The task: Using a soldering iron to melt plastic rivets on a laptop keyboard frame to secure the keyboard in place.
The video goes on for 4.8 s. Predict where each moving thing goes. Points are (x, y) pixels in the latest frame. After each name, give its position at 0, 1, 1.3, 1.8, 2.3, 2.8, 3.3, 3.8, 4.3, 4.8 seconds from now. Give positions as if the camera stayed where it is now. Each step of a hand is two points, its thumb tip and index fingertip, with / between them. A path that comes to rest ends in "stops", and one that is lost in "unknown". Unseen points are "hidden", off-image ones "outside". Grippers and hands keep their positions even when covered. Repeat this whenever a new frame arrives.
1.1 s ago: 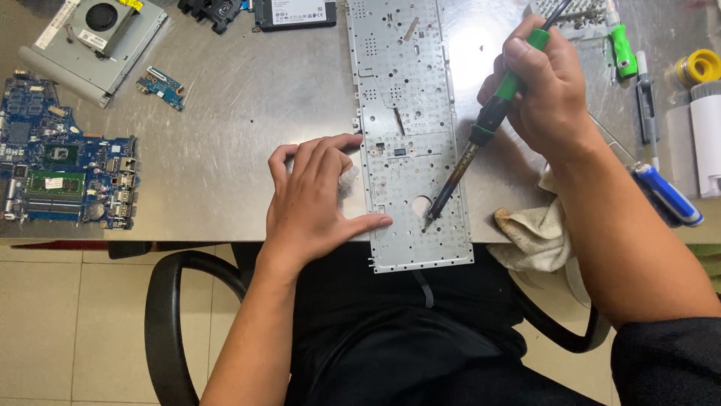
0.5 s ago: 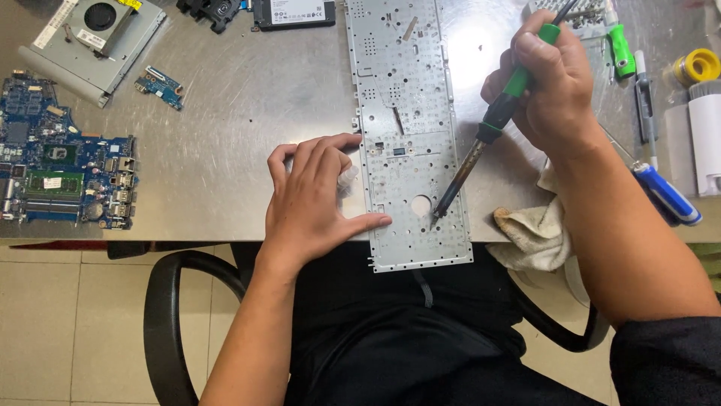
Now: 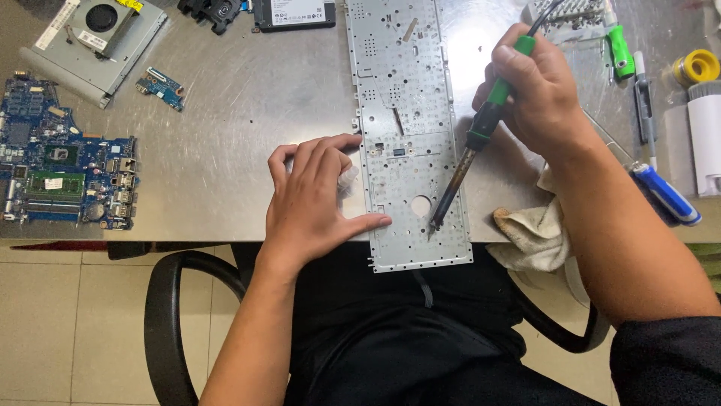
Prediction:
green-handled soldering iron: (478, 138) (481, 133) (474, 142) (479, 135) (469, 141) outside outside outside outside outside
left hand: (393, 224)/(347, 182) (392, 224)/(346, 184) (391, 223)/(345, 183) (393, 223)/(346, 183) (392, 221)/(347, 182) (390, 214)/(347, 184) (391, 206)/(344, 184) (336, 170)/(342, 183) (332, 164)/(337, 177) (337, 169)/(340, 178)
right hand: (499, 51)/(501, 62) (498, 50)/(500, 63) (486, 59)/(489, 73) (492, 52)/(495, 67) (484, 56)/(486, 77) outside outside outside outside outside

